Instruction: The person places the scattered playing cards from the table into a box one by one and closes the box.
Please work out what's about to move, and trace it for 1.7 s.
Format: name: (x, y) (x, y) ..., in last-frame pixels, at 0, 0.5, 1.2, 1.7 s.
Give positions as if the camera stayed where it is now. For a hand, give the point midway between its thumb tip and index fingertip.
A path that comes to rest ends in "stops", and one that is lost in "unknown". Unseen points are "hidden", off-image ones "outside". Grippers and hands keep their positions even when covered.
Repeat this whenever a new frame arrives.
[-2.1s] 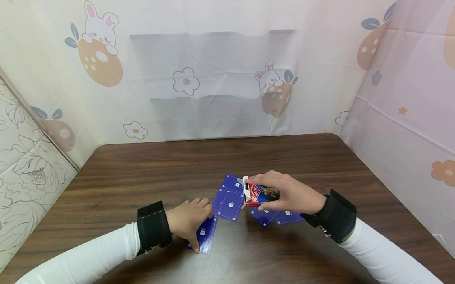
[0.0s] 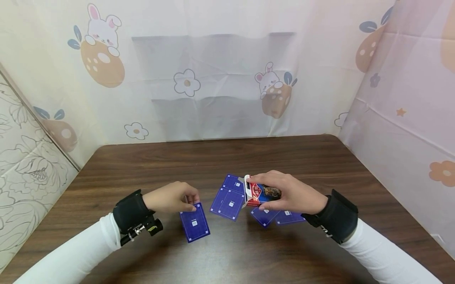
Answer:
blue playing card: (194, 222) (213, 194) (223, 189) (222, 188)
left hand: (202, 211) (207, 191) (214, 188) (214, 187)

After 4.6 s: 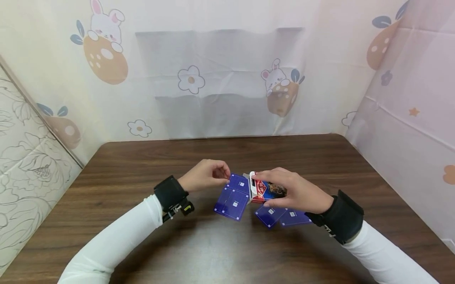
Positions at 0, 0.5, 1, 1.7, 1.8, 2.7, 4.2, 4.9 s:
red and blue card box: (269, 190) (267, 182) (256, 186) (260, 187) (261, 187) (266, 186) (273, 185) (270, 192)
blue playing card: (241, 184) (241, 184) (237, 188) (238, 184) (238, 183) (233, 168) (225, 191) (234, 194)
left hand: (236, 182) (246, 184) (245, 184) (246, 182) (246, 179) (233, 166) (223, 185) (231, 190)
right hand: (267, 193) (265, 185) (256, 190) (259, 191) (260, 191) (265, 189) (272, 188) (268, 195)

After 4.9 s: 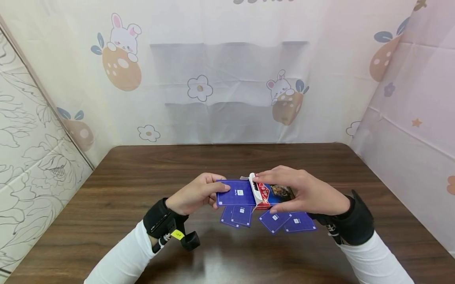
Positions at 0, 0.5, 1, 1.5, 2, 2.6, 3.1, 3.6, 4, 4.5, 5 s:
red and blue card box: (273, 194) (272, 194) (273, 192) (266, 196) (262, 198) (268, 190) (271, 188) (274, 186) (277, 186) stops
blue playing card: (240, 192) (249, 194) (251, 190) (254, 196) (256, 198) hidden hidden hidden hidden hidden hidden
left hand: (235, 192) (240, 192) (235, 194) (243, 197) (246, 199) (242, 191) (252, 205) (252, 210) (255, 211) (254, 207) (248, 197)
right hand: (271, 197) (270, 198) (271, 195) (263, 201) (259, 202) (265, 195) (269, 191) (271, 189) (275, 189) stops

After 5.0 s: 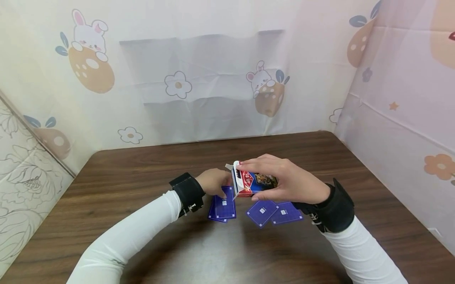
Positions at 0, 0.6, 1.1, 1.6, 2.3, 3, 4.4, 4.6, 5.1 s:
red and blue card box: (257, 181) (255, 181) (255, 178) (255, 178) (253, 178) (252, 180) (251, 183) (251, 182) (247, 186)
blue playing card: (225, 203) (209, 200) (204, 189) (208, 176) (214, 175) (224, 179) (234, 182) (234, 181) (234, 185)
left hand: (234, 194) (212, 187) (196, 181) (198, 172) (203, 173) (213, 181) (221, 186) (221, 187) (223, 189)
right hand: (255, 185) (252, 183) (253, 181) (254, 181) (252, 181) (250, 183) (247, 186) (248, 185) (243, 190)

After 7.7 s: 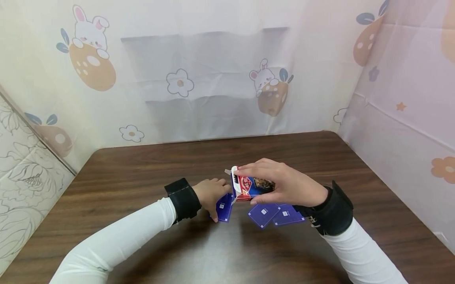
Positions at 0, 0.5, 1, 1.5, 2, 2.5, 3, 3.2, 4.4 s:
red and blue card box: (254, 186) (255, 185) (255, 185) (255, 185) (255, 185) (255, 186) (256, 186) (256, 186) (263, 183)
blue playing card: (222, 206) (222, 205) (222, 205) (221, 205) (222, 204) (219, 205) (212, 202) (209, 199) (218, 186)
left hand: (233, 208) (232, 207) (234, 204) (234, 205) (231, 201) (229, 206) (218, 199) (211, 194) (210, 186)
right hand: (251, 189) (252, 189) (252, 189) (252, 189) (253, 189) (251, 190) (252, 189) (252, 189) (260, 185)

